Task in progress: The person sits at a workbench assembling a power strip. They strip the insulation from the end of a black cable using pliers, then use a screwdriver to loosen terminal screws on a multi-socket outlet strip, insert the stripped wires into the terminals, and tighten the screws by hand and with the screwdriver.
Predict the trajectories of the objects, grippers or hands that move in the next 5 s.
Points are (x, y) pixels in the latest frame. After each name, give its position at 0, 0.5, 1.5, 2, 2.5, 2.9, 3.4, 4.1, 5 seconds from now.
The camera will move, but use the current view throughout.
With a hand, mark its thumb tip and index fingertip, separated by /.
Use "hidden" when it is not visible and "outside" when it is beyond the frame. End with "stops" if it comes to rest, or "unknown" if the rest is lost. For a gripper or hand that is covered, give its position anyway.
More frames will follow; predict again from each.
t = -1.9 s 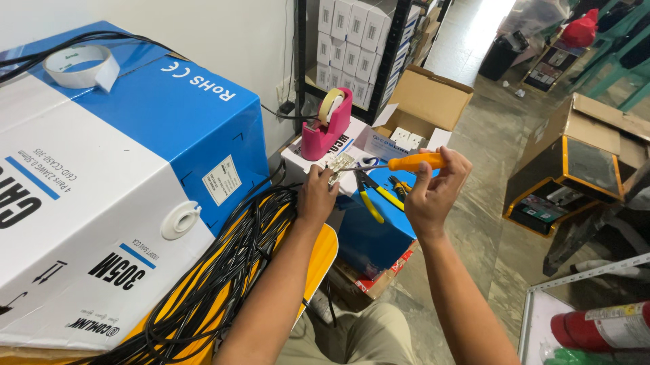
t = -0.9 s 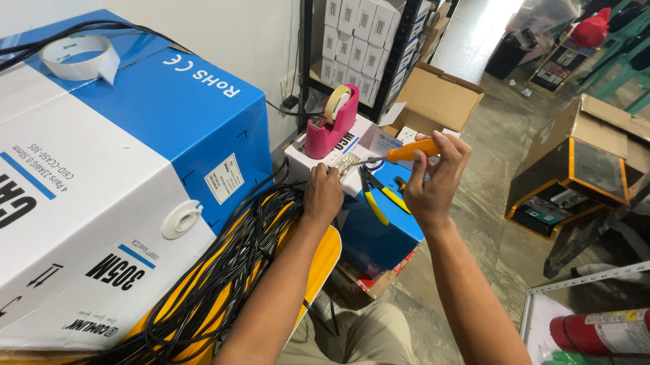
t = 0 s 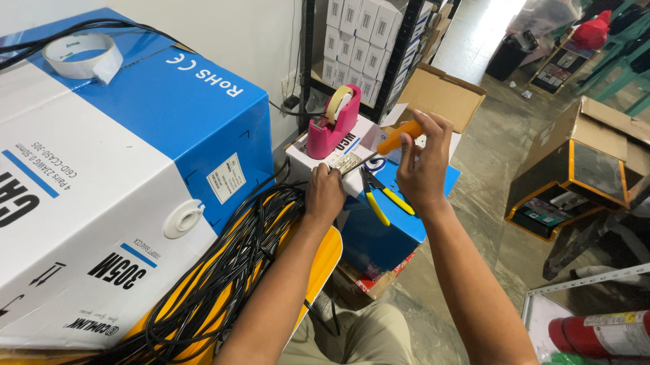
orange-handled screwdriver: (389, 145) (369, 116) (357, 107) (376, 136) (386, 142) (377, 142) (403, 166) (411, 176) (403, 180)
black power cable: (335, 313) (331, 310) (323, 309) (326, 309) (332, 296) (333, 299) (332, 307) (331, 302) (333, 301)
right hand: (402, 134)/(415, 111) (360, 112)/(375, 83) (347, 103)/(363, 68) (381, 136)/(402, 102) (374, 132)/(410, 112) (358, 132)/(392, 114) (413, 164)/(443, 156) (432, 188)/(450, 179) (419, 176)/(439, 180)

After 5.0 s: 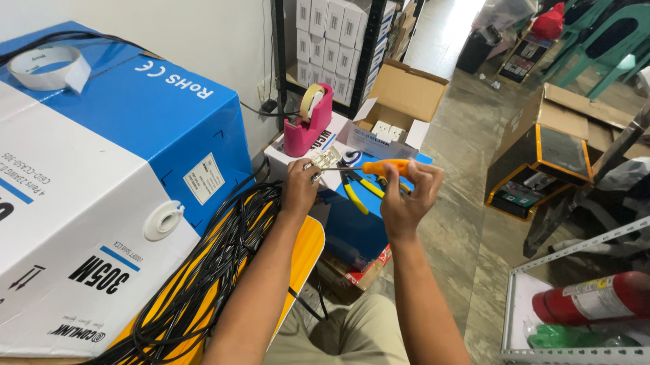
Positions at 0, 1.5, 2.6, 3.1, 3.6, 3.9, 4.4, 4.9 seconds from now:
orange-handled screwdriver: (375, 167) (352, 148) (368, 147) (363, 146) (343, 134) (343, 125) (344, 131) (338, 131)
black power cable: (321, 293) (319, 289) (326, 280) stops
right hand: (389, 162)/(408, 164) (351, 139)/(373, 133) (374, 141)/(399, 128) (368, 140)/(393, 128) (347, 132)/(360, 112) (339, 122)/(356, 104) (338, 122)/(358, 108) (328, 136)/(347, 112)

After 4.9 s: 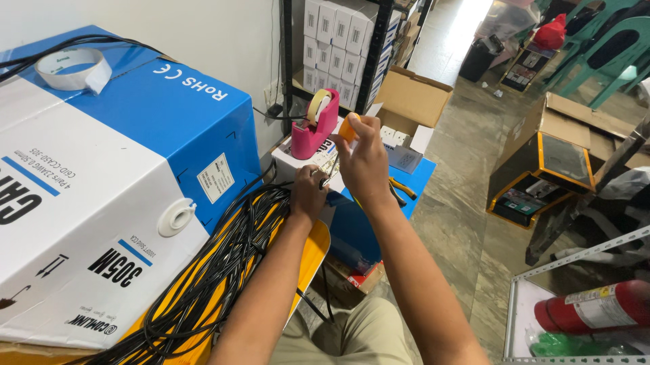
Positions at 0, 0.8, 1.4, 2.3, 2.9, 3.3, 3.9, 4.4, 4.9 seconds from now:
orange-handled screwdriver: (345, 135) (410, 165) (407, 169) (407, 168) (365, 152) (360, 145) (366, 151) (378, 162) (378, 162)
white multi-socket outlet strip: (330, 164) (378, 152) (378, 158) (382, 156) (350, 141) (343, 139) (342, 143) (352, 154) (360, 158)
black power cable: (326, 284) (337, 255) (311, 304) (349, 243) (340, 239) (334, 236) (339, 239) (347, 243) (355, 246)
left hand: (328, 187)/(327, 177) (366, 178)/(366, 161) (361, 167)/(359, 162) (366, 184)/(367, 174) (343, 164)/(342, 159) (339, 162)/(339, 158) (339, 165)/(338, 160) (345, 176)/(344, 169) (353, 176)/(344, 172)
right hand: (336, 139)/(355, 117) (392, 152)/(395, 158) (389, 157)/(393, 161) (393, 154)/(394, 155) (364, 164)/(369, 149) (361, 154)/(366, 138) (374, 154)/(372, 149) (355, 179)/(353, 170) (355, 178)/(356, 173)

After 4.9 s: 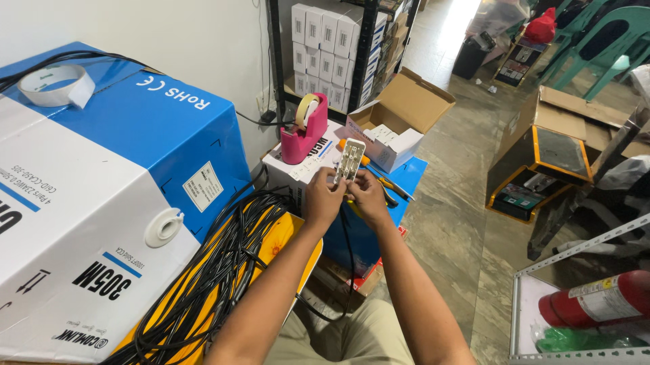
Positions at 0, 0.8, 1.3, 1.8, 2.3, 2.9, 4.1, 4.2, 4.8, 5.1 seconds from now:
black power cable: (349, 248) (336, 253) (330, 254) (329, 255) (331, 255) (334, 257) stops

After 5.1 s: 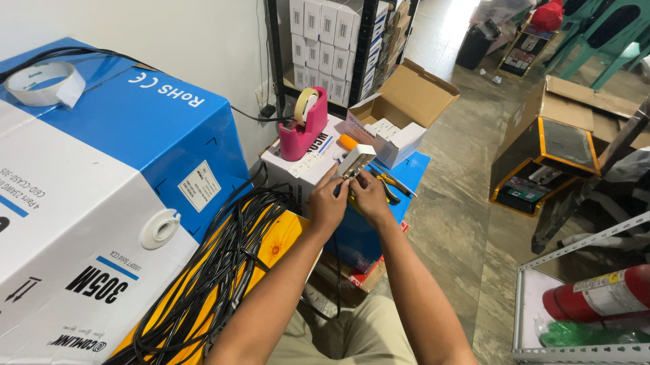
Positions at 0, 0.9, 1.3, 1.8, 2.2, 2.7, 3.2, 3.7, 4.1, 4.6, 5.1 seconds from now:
white multi-socket outlet strip: (356, 162) (344, 156) (344, 156) (345, 159) (349, 163) (341, 162) (340, 162) (333, 161) (337, 158) (333, 159) (326, 165)
black power cable: (338, 253) (344, 249) (340, 249) (339, 250) (332, 249) (340, 250) (341, 249) (345, 250) (351, 248) (354, 246) (346, 247)
left hand: (346, 182)/(344, 177) (341, 178)/(339, 176) (335, 181)/(332, 177) (341, 185)/(333, 176) (343, 188)/(334, 179) (341, 186)/(330, 173) stops

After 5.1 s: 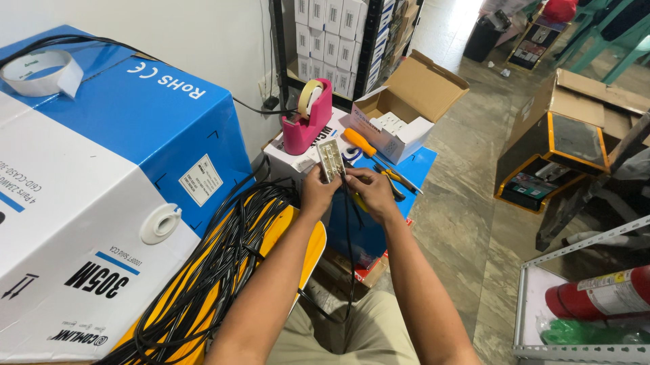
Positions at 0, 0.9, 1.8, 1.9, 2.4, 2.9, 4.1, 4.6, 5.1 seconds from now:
white multi-socket outlet strip: (330, 159) (334, 161) (337, 159) (339, 158) (344, 158) (340, 156) (342, 154) (354, 148) (357, 149)
black power cable: (349, 243) (338, 246) (337, 244) (339, 244) (332, 247) (338, 244) (345, 245) (357, 243) (345, 243)
right hand: (348, 178)/(343, 172) (344, 179)/(347, 164) (346, 174)/(346, 176) (348, 174)/(349, 177) (353, 172)/(356, 177) (351, 171)/(352, 164) stops

